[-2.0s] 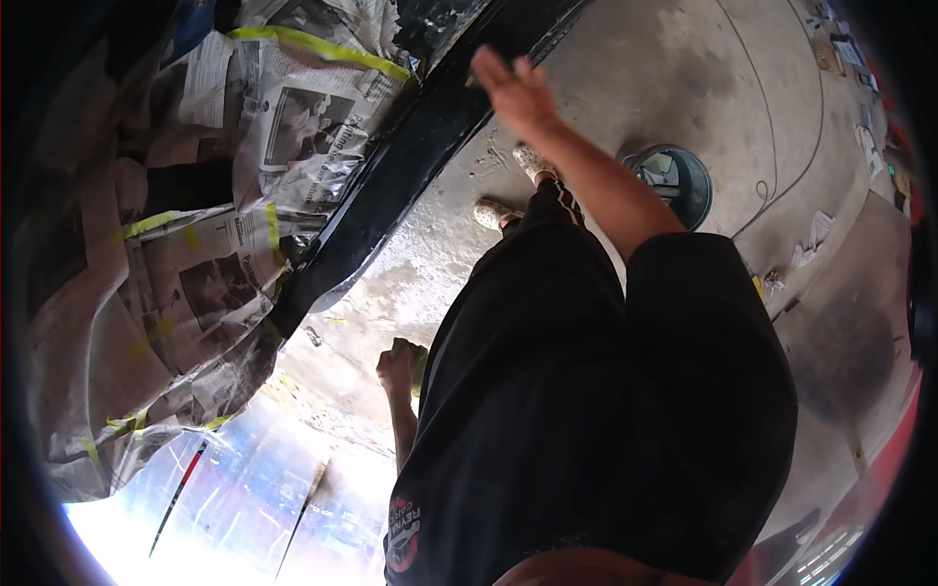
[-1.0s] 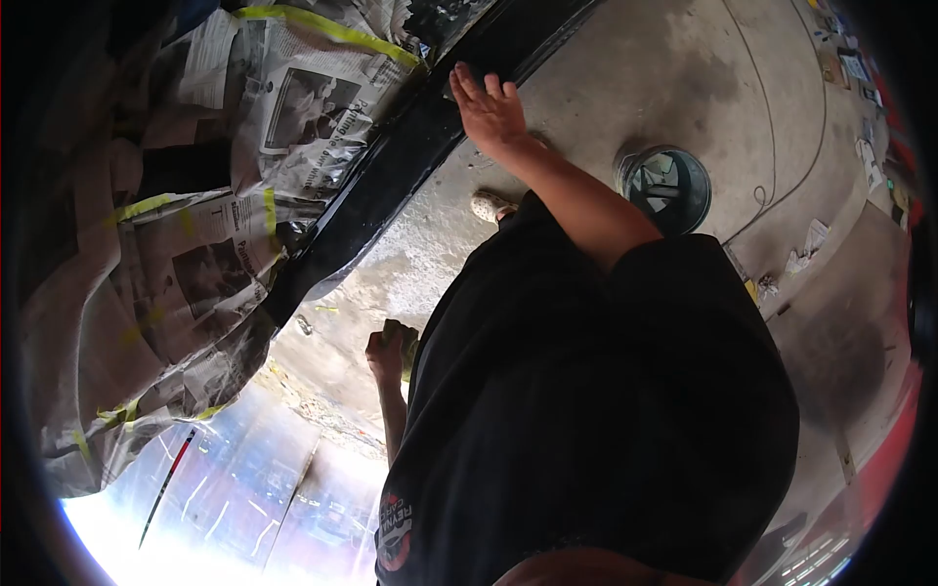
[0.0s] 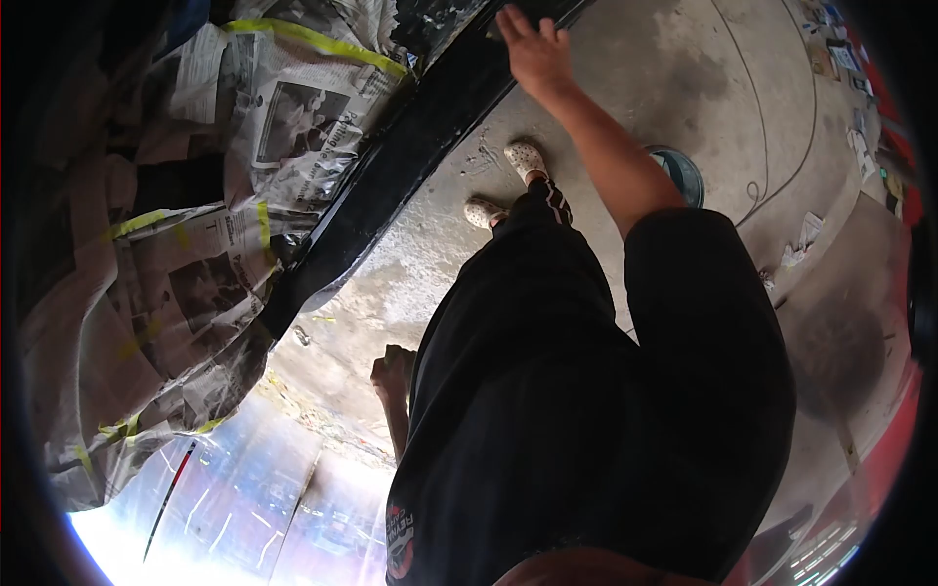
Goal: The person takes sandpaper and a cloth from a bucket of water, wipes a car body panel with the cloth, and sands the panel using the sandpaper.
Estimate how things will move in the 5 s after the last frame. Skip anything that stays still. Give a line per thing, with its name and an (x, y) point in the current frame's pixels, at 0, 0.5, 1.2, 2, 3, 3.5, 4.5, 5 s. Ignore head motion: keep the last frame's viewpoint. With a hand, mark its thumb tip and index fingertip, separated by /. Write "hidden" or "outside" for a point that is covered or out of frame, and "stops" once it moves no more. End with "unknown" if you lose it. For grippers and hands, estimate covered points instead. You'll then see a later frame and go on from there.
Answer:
dark grey sandpaper: (503, 28) (516, 14) (520, 16) (530, 2) (423, 133) (439, 120) (476, 109) (523, 60)
left hand: (399, 353)/(394, 361) (398, 354)/(390, 362) (404, 355)/(398, 366) (407, 352)/(398, 358) (404, 346)/(395, 350) (397, 341)/(389, 345) (401, 342)/(392, 347) (397, 335)/(389, 338)
right hand: (520, 43)/(502, 13) (525, 28)/(515, 1) (541, 31)/(514, 3) (543, 12)/outside (438, 146)/(413, 123) (456, 137)/(428, 116) (495, 128)/(471, 97) (540, 85)/(520, 50)

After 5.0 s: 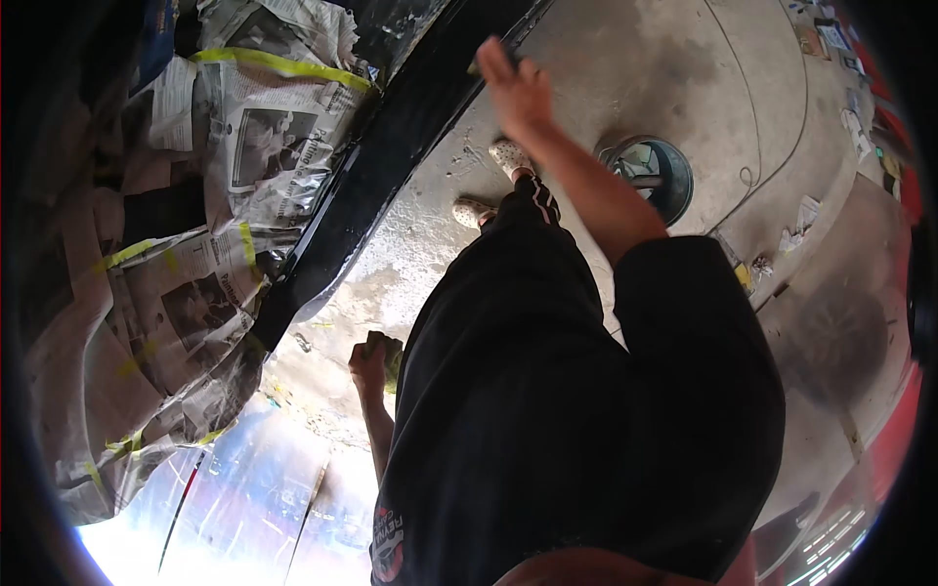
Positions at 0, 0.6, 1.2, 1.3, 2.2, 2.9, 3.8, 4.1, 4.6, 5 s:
dark grey sandpaper: (487, 62) (526, 3) (599, 108) (639, 135) (508, 32) outside outside (488, 13) outside outside
yellow-green cloth: (387, 353) (385, 351) (338, 200) (342, 194) outside (404, 149) (389, 227) (400, 239) (396, 226) (403, 229)
left hand: (383, 342)/(376, 346) (380, 338)/(372, 343) (356, 184)/(326, 207) (369, 169)/(326, 201) outside (422, 145)/(396, 138) (404, 218)/(383, 213) (414, 229)/(395, 226) (412, 216)/(390, 212) (419, 222)/(399, 219)
right hand: (506, 85)/(483, 51) (542, 29)/outside (599, 134)/(586, 100) (642, 155)/(640, 117) (516, 50)/(490, 30) outside outside (515, 27)/(483, 1) (535, 1)/outside outside

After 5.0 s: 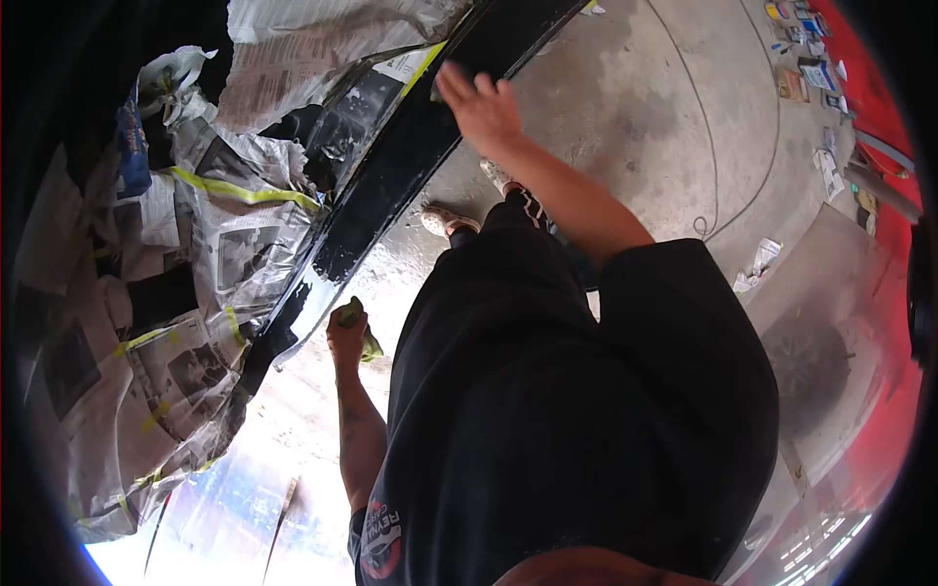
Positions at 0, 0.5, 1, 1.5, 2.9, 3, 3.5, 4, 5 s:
dark grey sandpaper: (448, 82) (423, 131) (480, 65) (496, 32) outside outside (493, 32) (444, 103) (401, 180)
yellow-green cloth: (353, 318) (359, 303) (362, 310) (369, 327) (365, 317) (364, 309) (367, 314) (358, 341) (374, 329)
left hand: (366, 314)/(351, 308) (372, 302)/(355, 292) (377, 308)/(357, 298) (382, 320)/(364, 314) (379, 312)/(360, 305) (378, 307)/(359, 298) (382, 312)/(363, 303) (369, 337)/(352, 328) (386, 328)/(370, 315)
right hand: (472, 95)/(452, 68) (438, 144)/(416, 118) (496, 79)/(470, 56) (516, 44)/(492, 18) (549, 5)/outside outside (509, 52)/(491, 21) (463, 118)/(437, 96) (418, 193)/(393, 174)

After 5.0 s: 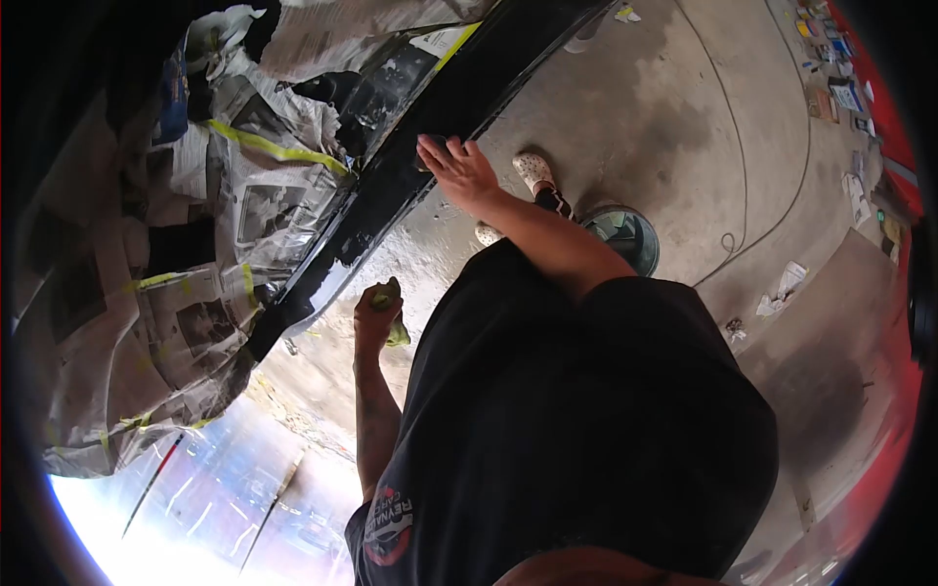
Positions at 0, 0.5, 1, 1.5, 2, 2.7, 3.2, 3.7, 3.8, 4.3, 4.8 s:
dark grey sandpaper: (429, 152) (418, 162) (517, 68) (555, 46) (591, 16) (582, 14) (569, 16) (563, 33) (579, 9) outside outside
yellow-green cloth: (388, 300) (390, 287) (390, 307) (388, 287) (389, 279) (404, 291) (397, 288) (459, 89) (525, 22) outside (446, 214)
left hand: (400, 301)/(386, 286) (404, 289)/(389, 275) (402, 307)/(389, 293) (402, 288)/(385, 274) (403, 283)/(387, 269) (414, 290)/(402, 279) (411, 281)/(396, 273) (476, 98)/(461, 79) (543, 35)/(528, 12) outside (460, 209)/(440, 206)
right hand: (445, 167)/(422, 146) (438, 171)/(412, 154) (529, 94)/(513, 63) (566, 73)/(551, 36) (595, 36)/(587, 5) (597, 31)/(582, 1) (559, 35)/(567, 5) (536, 55)/(546, 18) (558, 27)/outside outside outside

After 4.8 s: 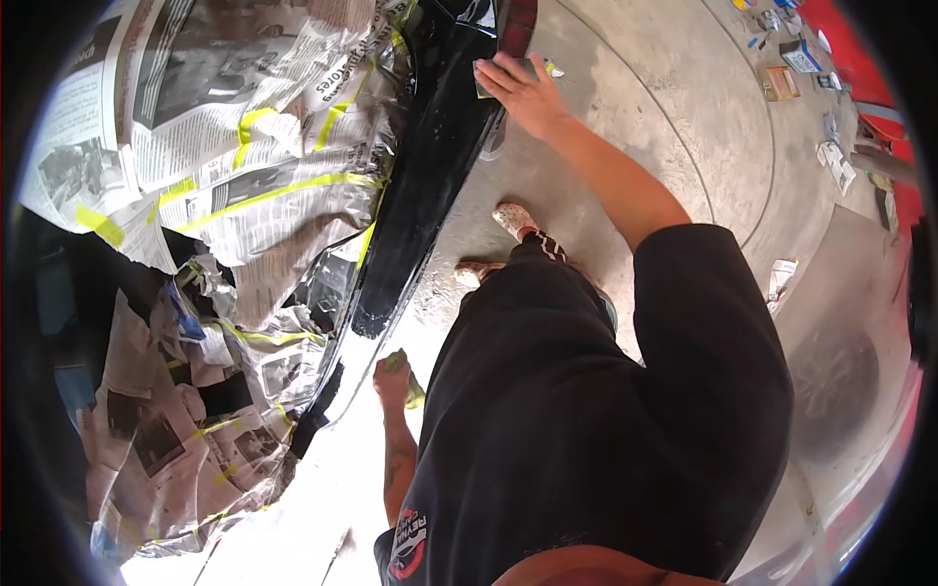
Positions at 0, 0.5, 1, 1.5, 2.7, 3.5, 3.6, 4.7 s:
dark grey sandpaper: (498, 78) (494, 137) (550, 129) (486, 69) (448, 113) (460, 105) (474, 86) (443, 132)
yellow-green cloth: (399, 366) (412, 384) (405, 371) (406, 381) (382, 393) (388, 393) (385, 393) (383, 386)
left hand: (406, 362)/(394, 359) (420, 376)/(409, 375) (411, 364)/(401, 363) (413, 374)/(402, 373) (394, 387)/(383, 383) (398, 389)/(387, 385) (397, 389)/(385, 385) (395, 383)/(384, 377)
right hand: (510, 94)/(480, 73) (491, 154)/(497, 116) (553, 116)/(542, 111) (492, 93)/(481, 60) (460, 133)/(448, 107) (475, 119)/(465, 89) (485, 105)/(477, 75) (459, 150)/(443, 122)

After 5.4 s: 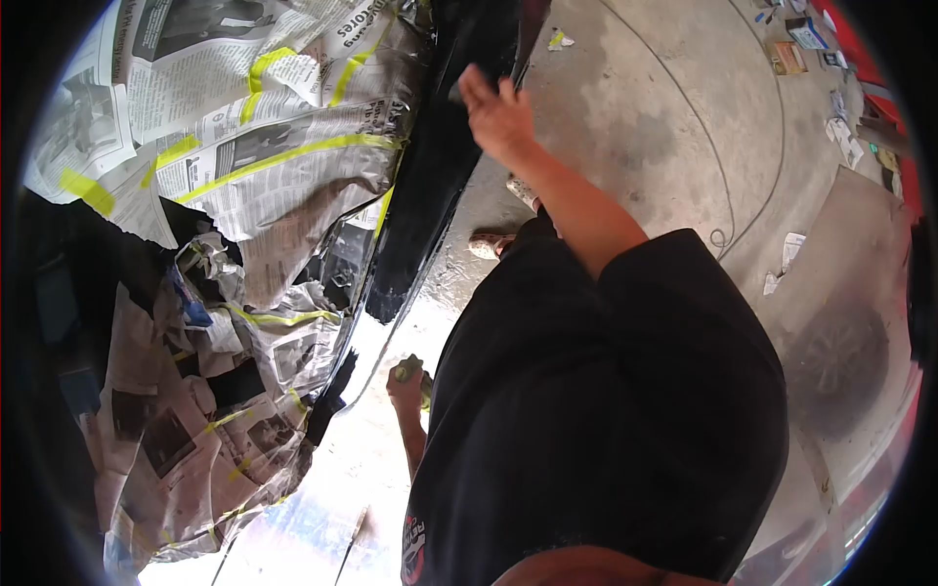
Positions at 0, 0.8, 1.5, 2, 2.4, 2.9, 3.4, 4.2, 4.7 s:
dark grey sandpaper: (466, 88) (493, 85) (515, 34) (477, 73) (456, 88) (477, 68) (492, 45) (485, 53) (454, 92)
right hand: (480, 107)/(469, 75) (494, 107)/(490, 74) (514, 61)/(516, 24) (488, 97)/(472, 67) (477, 104)/(459, 78) (497, 91)/(476, 62) (502, 71)/(489, 39) (494, 78)/(478, 54) (466, 110)/(445, 88)

